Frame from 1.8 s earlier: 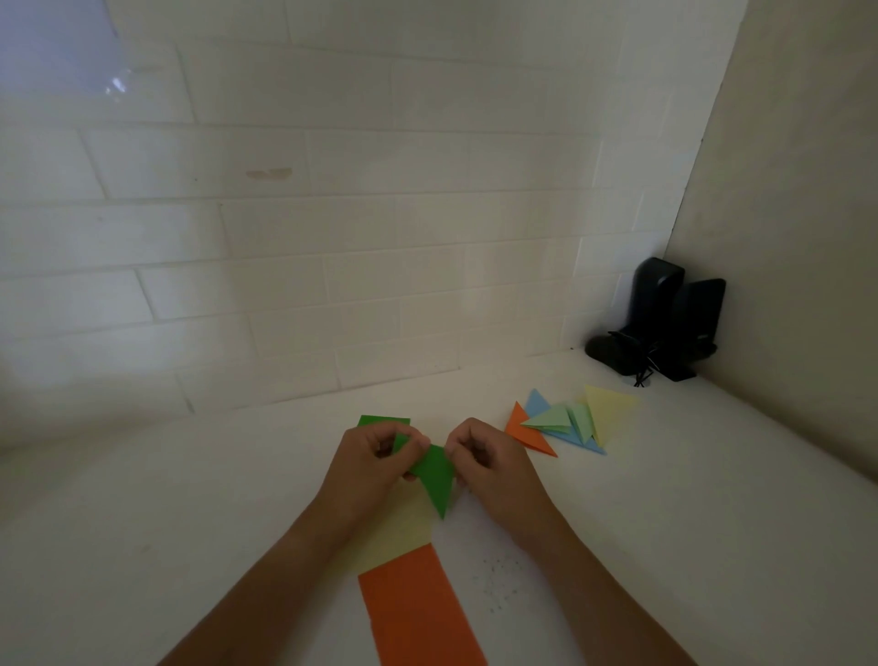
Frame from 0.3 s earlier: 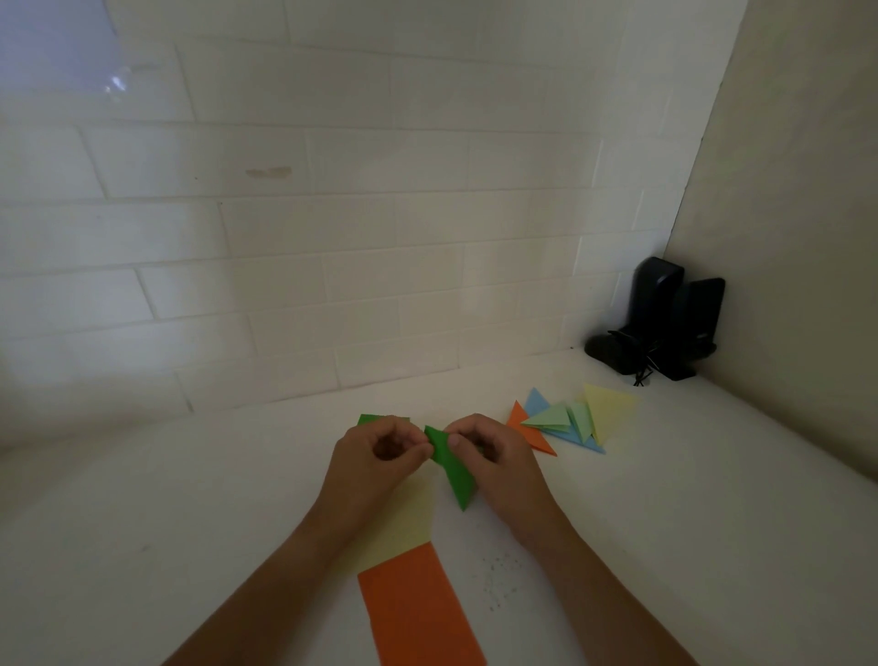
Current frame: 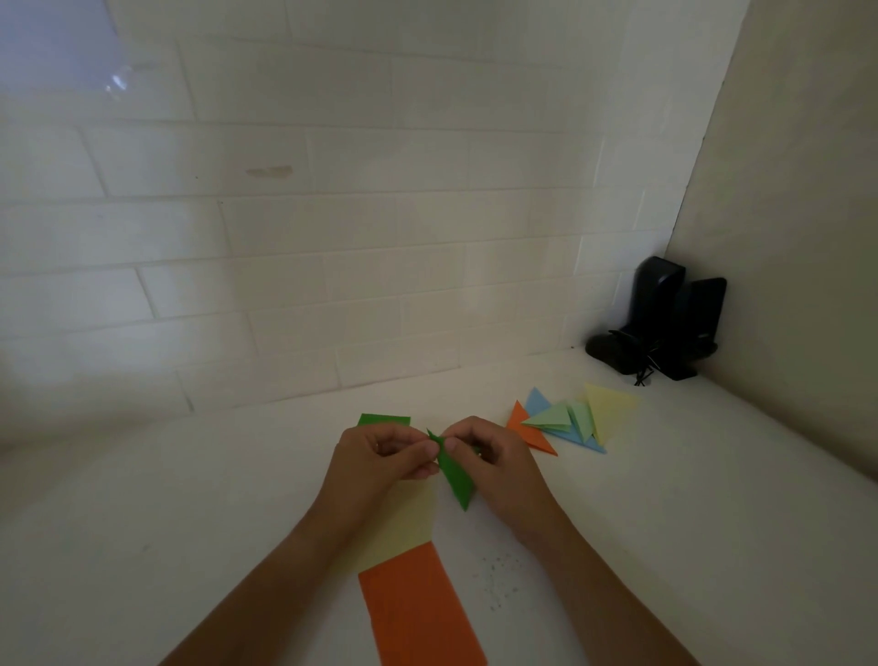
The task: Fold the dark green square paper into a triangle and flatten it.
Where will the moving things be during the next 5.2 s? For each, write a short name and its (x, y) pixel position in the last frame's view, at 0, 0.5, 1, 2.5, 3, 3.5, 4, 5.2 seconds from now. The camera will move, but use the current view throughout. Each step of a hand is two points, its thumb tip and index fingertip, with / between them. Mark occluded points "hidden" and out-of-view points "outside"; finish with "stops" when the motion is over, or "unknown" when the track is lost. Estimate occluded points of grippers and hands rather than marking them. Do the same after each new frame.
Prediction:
dark green paper: (454, 471) (454, 478) (451, 481) (456, 481) (459, 477) (457, 467) (438, 456) (436, 452)

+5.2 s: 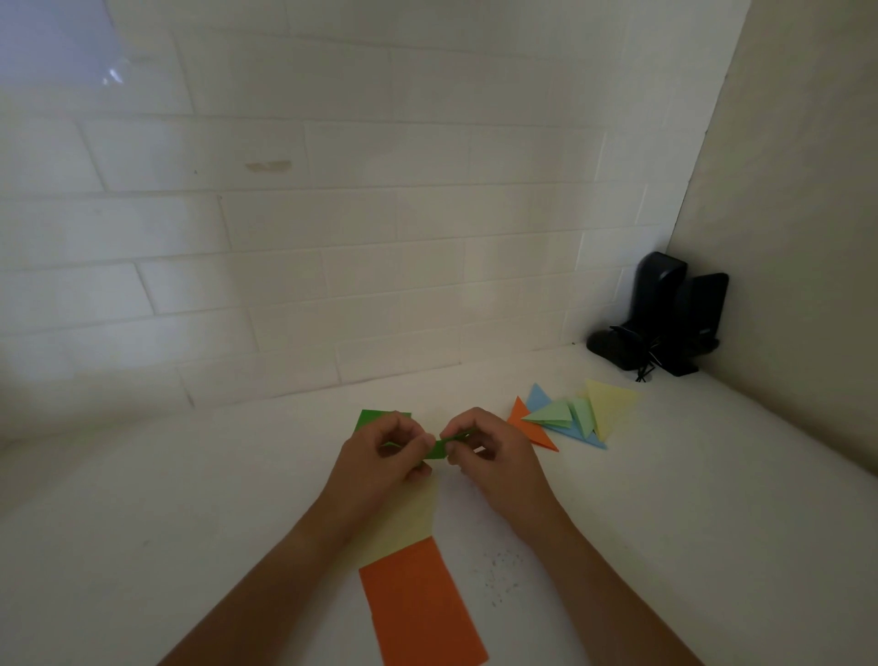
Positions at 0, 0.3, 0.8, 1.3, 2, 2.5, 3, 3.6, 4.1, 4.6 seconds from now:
dark green paper: (436, 448) (431, 449) (417, 438) (423, 436) (429, 442) (434, 440) (441, 441) (435, 429) (441, 441) (450, 451)
left hand: (427, 436)/(423, 446) (423, 435)/(422, 446) (403, 429)/(402, 426) (396, 436)/(397, 419) (405, 444)/(407, 424) (412, 440)/(414, 434) (420, 441)/(421, 433) (415, 446)/(412, 426) (435, 450)/(433, 436) (427, 447)/(431, 436)
right hand: (453, 445)/(445, 438) (449, 445)/(440, 437) (450, 449)/(439, 442) (466, 425)/(445, 437) (454, 459)/(443, 439) (449, 453)/(430, 438) (456, 455)/(434, 438) (436, 451)/(446, 423) (453, 437)/(451, 433) (459, 427)/(453, 444)

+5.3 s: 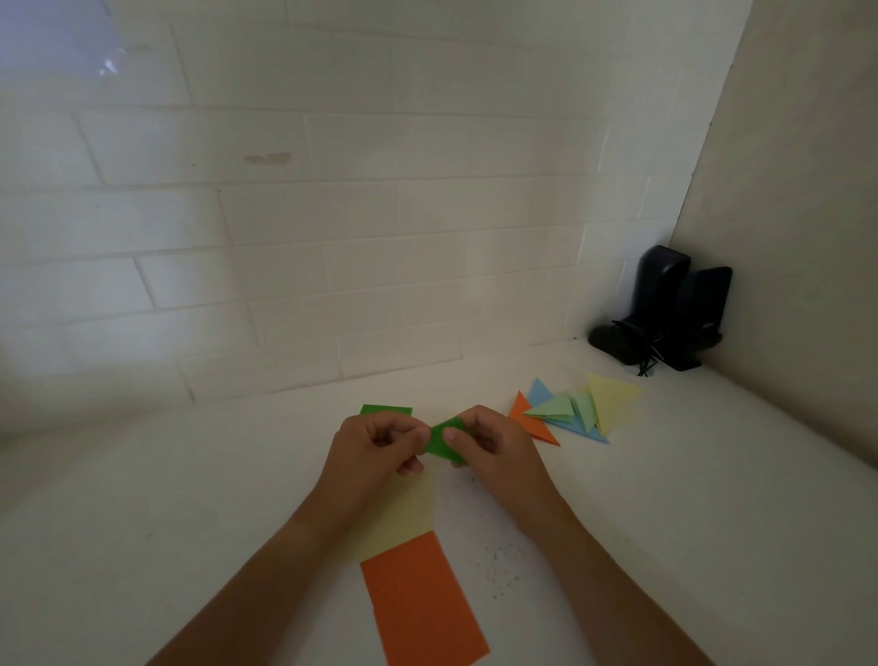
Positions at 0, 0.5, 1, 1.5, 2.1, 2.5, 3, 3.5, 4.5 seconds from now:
dark green paper: (442, 441) (428, 451) (425, 441) (434, 426) (431, 454) (437, 467) (439, 466) (438, 463) (422, 444)
left hand: (422, 432)/(428, 436) (421, 422)/(424, 446) (404, 426)/(406, 432) (421, 426)/(429, 422) (422, 423)/(421, 437) (432, 433)/(435, 446) (432, 433)/(434, 444) (433, 435)/(435, 444) (422, 426)/(425, 430)
right hand: (447, 429)/(447, 439) (449, 438)/(444, 426) (461, 448)/(438, 427) (459, 418)/(456, 447) (444, 437)/(442, 455) (436, 443)/(435, 452) (440, 439)/(443, 447) (444, 440)/(446, 449) (449, 436)/(447, 445)

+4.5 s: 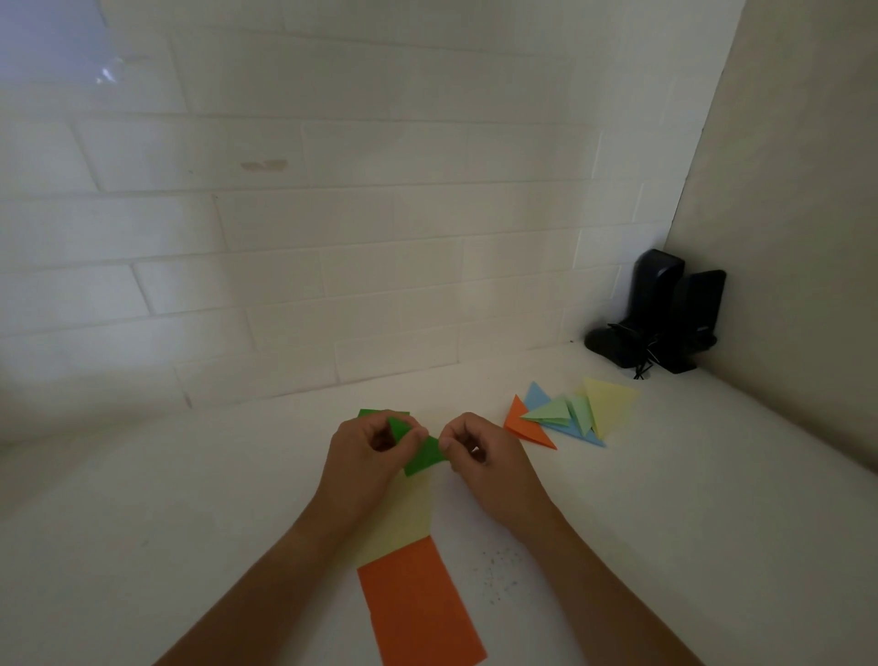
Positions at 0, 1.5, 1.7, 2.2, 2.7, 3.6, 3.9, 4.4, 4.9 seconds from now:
dark green paper: (418, 449) (438, 452) (433, 444) (435, 433) (440, 426) (538, 402) (532, 406) stops
dark green paper: (370, 412) (370, 412) (370, 412) (370, 412) (370, 412) (390, 427) (398, 426) (409, 458) (410, 453)
left hand: (419, 430)/(422, 434) (433, 453)/(425, 434) (431, 442)/(423, 427) (432, 450)/(433, 438) (422, 443)/(415, 455) (396, 450)/(390, 408) (396, 443)/(399, 398) (445, 468)/(414, 417) (437, 459)/(423, 419)
right hand: (446, 440)/(444, 450) (460, 427)/(452, 421) (457, 430)/(451, 419) (449, 436)/(453, 410) (468, 424)/(464, 405) (501, 431)/(506, 391) (470, 434)/(453, 425) (463, 445)/(445, 432) (440, 449)/(449, 432)

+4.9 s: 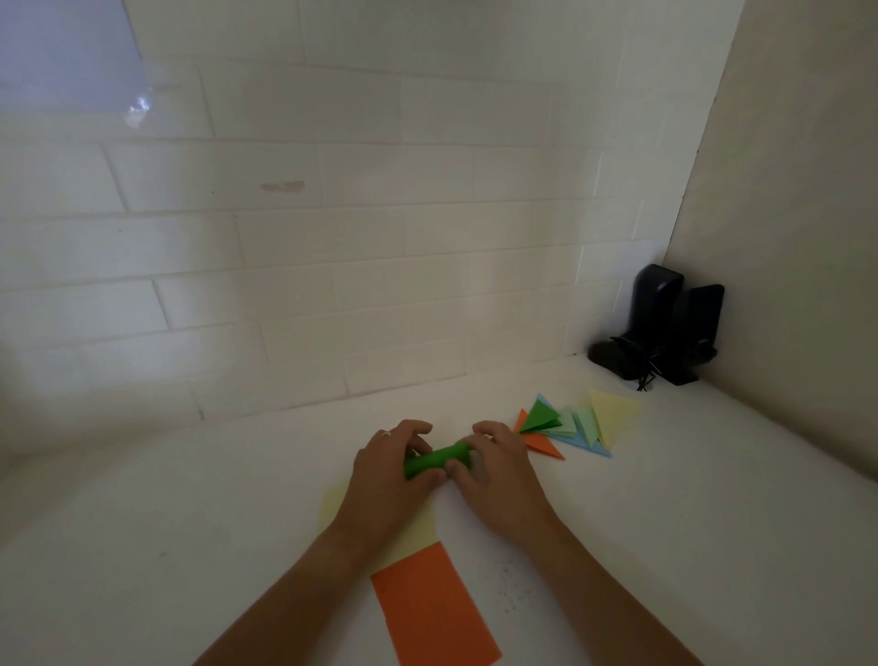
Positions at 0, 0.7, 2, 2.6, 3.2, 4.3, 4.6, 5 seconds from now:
dark green paper: (436, 459) (444, 452) (438, 468) (445, 497) (438, 467) stops
left hand: (448, 469)/(433, 430) (425, 438)/(425, 441) (433, 429)/(440, 440) (455, 457)/(448, 444) (444, 451)/(455, 429) stops
right hand: (450, 460)/(458, 443) (469, 437)/(482, 407) (450, 461)/(434, 443) (457, 446)/(449, 443) (462, 440)/(460, 451) (475, 425)/(467, 456) (477, 425)/(469, 456) (469, 427)/(462, 457)

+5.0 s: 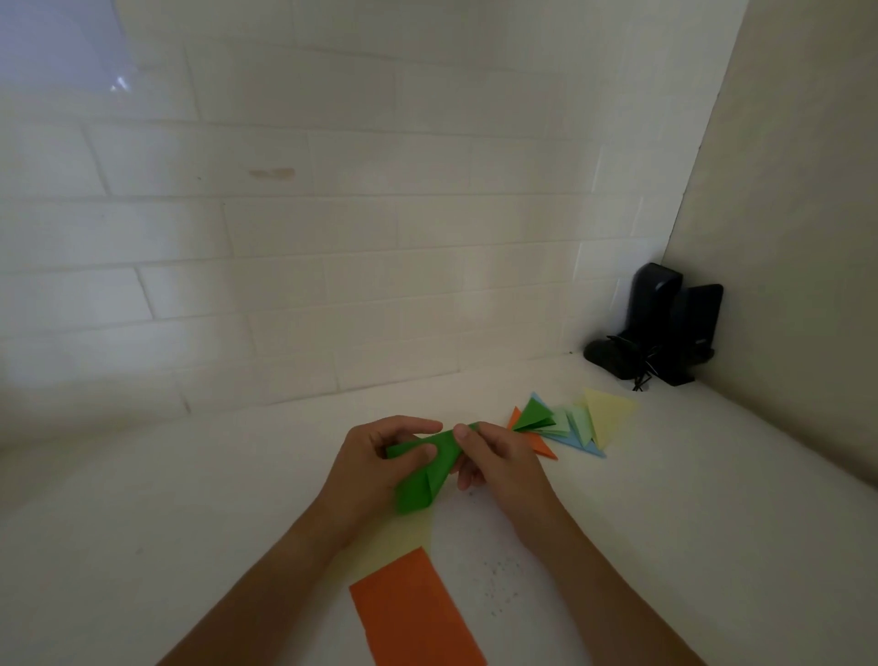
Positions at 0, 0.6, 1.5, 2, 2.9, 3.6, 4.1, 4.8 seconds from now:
dark green paper: (424, 468) (434, 474) (442, 483) (435, 490) (438, 494) (441, 480) (436, 477) (452, 458)
left hand: (430, 447)/(439, 428) (431, 448)/(436, 433) (428, 436)/(436, 451) (417, 426)/(425, 439) (432, 445)/(430, 465) (432, 440)/(431, 454) (412, 426)/(414, 448) (427, 456)/(428, 445)
right hand: (460, 425)/(452, 455) (449, 436)/(453, 463) (440, 453)/(448, 474) (431, 462)/(437, 478) (439, 450)/(438, 465) (445, 444)/(452, 464) (445, 444)/(451, 463) (458, 441)/(470, 411)

